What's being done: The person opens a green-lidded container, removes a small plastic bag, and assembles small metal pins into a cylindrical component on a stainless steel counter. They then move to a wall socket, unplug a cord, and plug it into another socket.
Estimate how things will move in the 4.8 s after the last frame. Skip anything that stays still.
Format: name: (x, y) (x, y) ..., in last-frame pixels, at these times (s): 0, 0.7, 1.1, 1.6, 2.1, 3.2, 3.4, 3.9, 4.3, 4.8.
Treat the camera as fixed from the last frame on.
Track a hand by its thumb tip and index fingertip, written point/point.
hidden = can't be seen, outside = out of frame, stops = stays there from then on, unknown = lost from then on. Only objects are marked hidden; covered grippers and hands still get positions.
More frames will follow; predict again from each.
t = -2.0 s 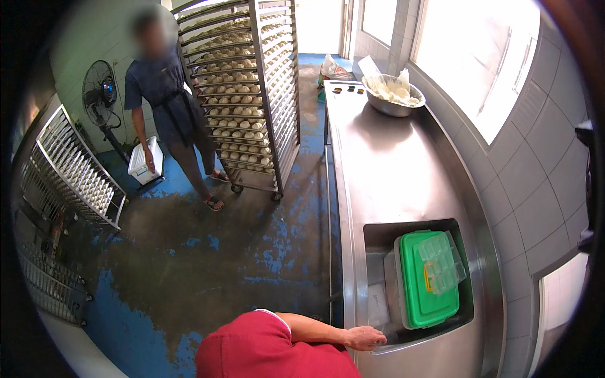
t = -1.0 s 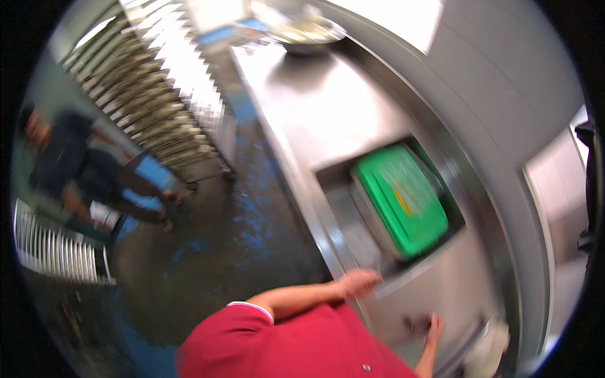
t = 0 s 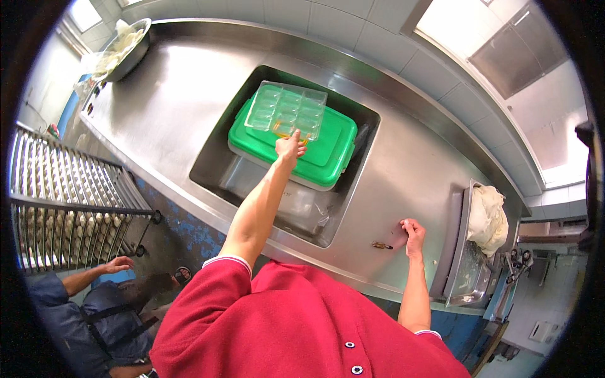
clear plastic compartment tray: (286, 111) (257, 138) (240, 194) (243, 187) stops
green container lid: (293, 138) (293, 138) (293, 135) (293, 127) (318, 96) stops
blue patterned notebook: hidden hidden hidden (269, 157) (269, 157) (298, 129) (293, 145) (298, 129) (292, 151) (293, 148)
left hand: (299, 131)/(298, 139) (254, 166)/(256, 174) (238, 200)/(238, 210) (246, 191)/(242, 198) (270, 172)/(265, 174) (315, 150)/(304, 159) (315, 152)/(315, 157) (318, 155)/(310, 148) (319, 177)/(317, 177) (317, 177)/(318, 176)
right hand: (406, 222)/(403, 225) (406, 218)/(404, 219) (325, 181)/(330, 170) (322, 169)/(327, 159) (359, 107)/(360, 104) (369, 131)/(374, 129) stops

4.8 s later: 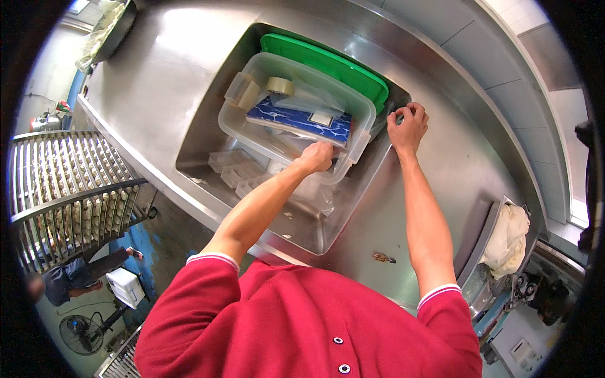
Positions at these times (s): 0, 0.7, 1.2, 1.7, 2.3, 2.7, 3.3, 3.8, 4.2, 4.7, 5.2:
small clear plastic bag: hidden (278, 190) (272, 230) (268, 234) (283, 220) (279, 207) (298, 232) (330, 162) (333, 167) (358, 168) (424, 175)
black hinged pin case: hidden (280, 194) (278, 226) (272, 234) (272, 205) (282, 203) (304, 233) (284, 245) (282, 243) (274, 252) (242, 269)
left hand: (325, 159)/(327, 157) (249, 198)/(254, 194) (254, 248)/(251, 230) (245, 251)/(239, 236) (247, 235)/(235, 224) (266, 235)/(254, 222) (287, 259)/(290, 251) (286, 258)/(283, 241) (278, 254)/(274, 222) (267, 264)/(259, 228) (228, 275)/(228, 243)
right hand: (395, 115)/(398, 115) (317, 194)/(310, 174) (305, 225)/(301, 200) (303, 215)/(290, 206) (321, 200)/(310, 200) (295, 192)/(274, 191) (313, 188)/(280, 196) (331, 159)/(316, 147) (330, 170)/(317, 167) (362, 160)/(351, 143) (433, 167)/(432, 165)

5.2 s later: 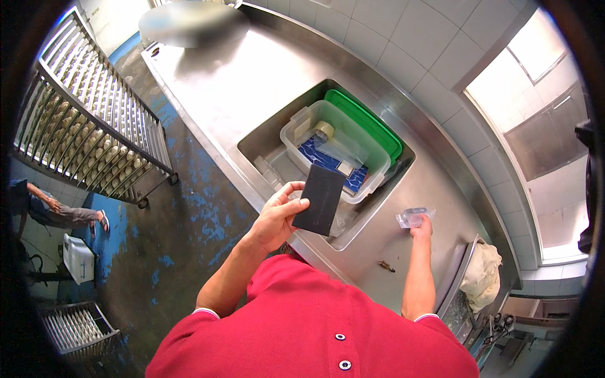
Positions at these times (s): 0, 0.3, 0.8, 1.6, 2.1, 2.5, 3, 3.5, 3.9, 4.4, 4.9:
black hinged pin case: (320, 199) (334, 195) (362, 192) (359, 203) (376, 225) (387, 230) (390, 227) (388, 230) stops
left hand: (306, 202)/(308, 185) (313, 194)/(319, 179) (347, 202)/(343, 185) (361, 220)/(357, 187) (373, 237)/(376, 214) (371, 236)/(379, 214) (370, 234)/(381, 214) (369, 241)/(382, 223) (369, 264)/(379, 256) stops
right hand: (421, 212)/(420, 212) (433, 222)/(438, 224) (357, 212)/(367, 175) (354, 230)/(366, 202) (371, 240)/(383, 223) (398, 230)/(397, 218) (406, 220)/(407, 217) (409, 247)/(411, 244) (387, 272)/(396, 264) (381, 273)/(392, 264) (391, 268)/(394, 262)

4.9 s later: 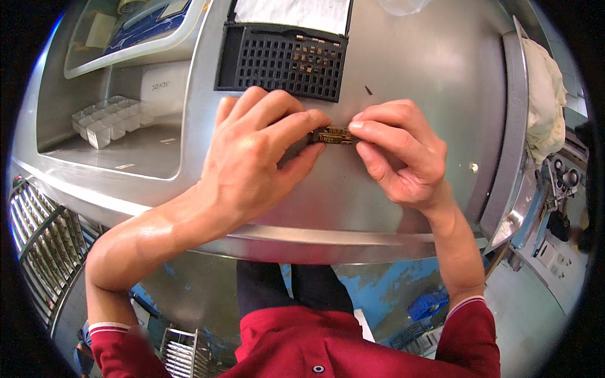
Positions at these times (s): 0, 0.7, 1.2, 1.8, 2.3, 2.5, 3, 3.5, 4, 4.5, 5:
brass cylindrical pin holder: (335, 136) (331, 136) (330, 137) (306, 142) (293, 148) (301, 148) (319, 144) (316, 144) (322, 157) stops
left hand: (307, 150)/(322, 121) (295, 150)/(311, 119) unknown
right hand: (362, 141)/(359, 122) (356, 143)/(344, 129) (357, 147)/(343, 132) (340, 173)/(335, 141) (326, 173)/(326, 148) (333, 174)/(333, 148) (351, 159)/(336, 141) (357, 150)/(358, 132) (384, 120)/(383, 110) (388, 91)/(387, 83) (394, 92)/(394, 85)

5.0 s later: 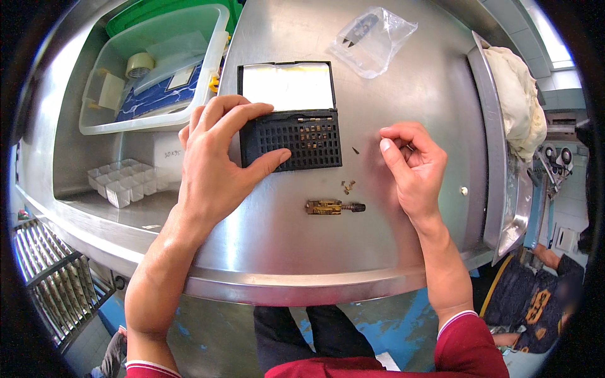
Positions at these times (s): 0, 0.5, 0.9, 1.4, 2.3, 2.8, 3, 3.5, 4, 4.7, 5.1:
black hinged pin case: (288, 115) (289, 117) (289, 116) (293, 119) (296, 128) stops
small metal pin: hidden hidden hidden hidden hidden (338, 140) (341, 138) (340, 208) (329, 216) (325, 208) (325, 214)
left hand: (274, 148)/(265, 111) (249, 117)/(239, 94) (249, 120)/(242, 99) (281, 175)/(278, 121) (279, 183)/(278, 124) (280, 180)/(278, 123) (278, 180)/(278, 123) (313, 218)/(320, 203) (320, 223)/(325, 207) (311, 214)/(320, 200) (309, 221)/(316, 203)
right hand: (385, 142)/(383, 135) (387, 144)/(384, 137) (387, 145)/(383, 138) (386, 145)/(382, 139) (346, 148)/(341, 135) (341, 145)/(344, 138) (344, 142)/(348, 136) (338, 221)/(348, 205) (325, 224)/(334, 205) (325, 221)/(335, 200) (322, 227)/(330, 211)

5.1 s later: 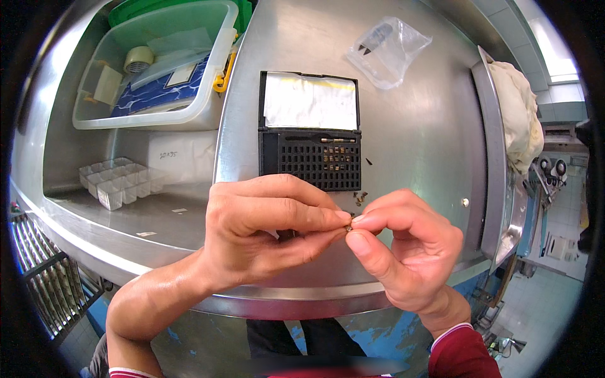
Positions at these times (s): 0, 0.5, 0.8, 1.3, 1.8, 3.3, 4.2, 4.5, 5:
small metal pin: (349, 228) (369, 220) (358, 217) (355, 217) (356, 216) hidden hidden hidden hidden
small metal pin: hidden hidden hidden hidden hidden hidden (363, 198) (362, 198) (351, 238)
left hand: (329, 234)/(340, 216) (313, 233)/(319, 207) (309, 234)/(319, 213) (309, 236)/(317, 218) (317, 237)/(315, 226) (312, 236)/(320, 216) (306, 238)/(317, 216) (309, 238)/(319, 214) (339, 247)/(342, 232)
right hand: (346, 241)/(355, 225) (370, 223)/(375, 222) (361, 223)/(367, 223) (358, 221)/(363, 221) (358, 218)/(362, 218) (364, 231)/(362, 212) (376, 203)/(377, 194) (370, 205)/(371, 199) (350, 242)/(358, 232)

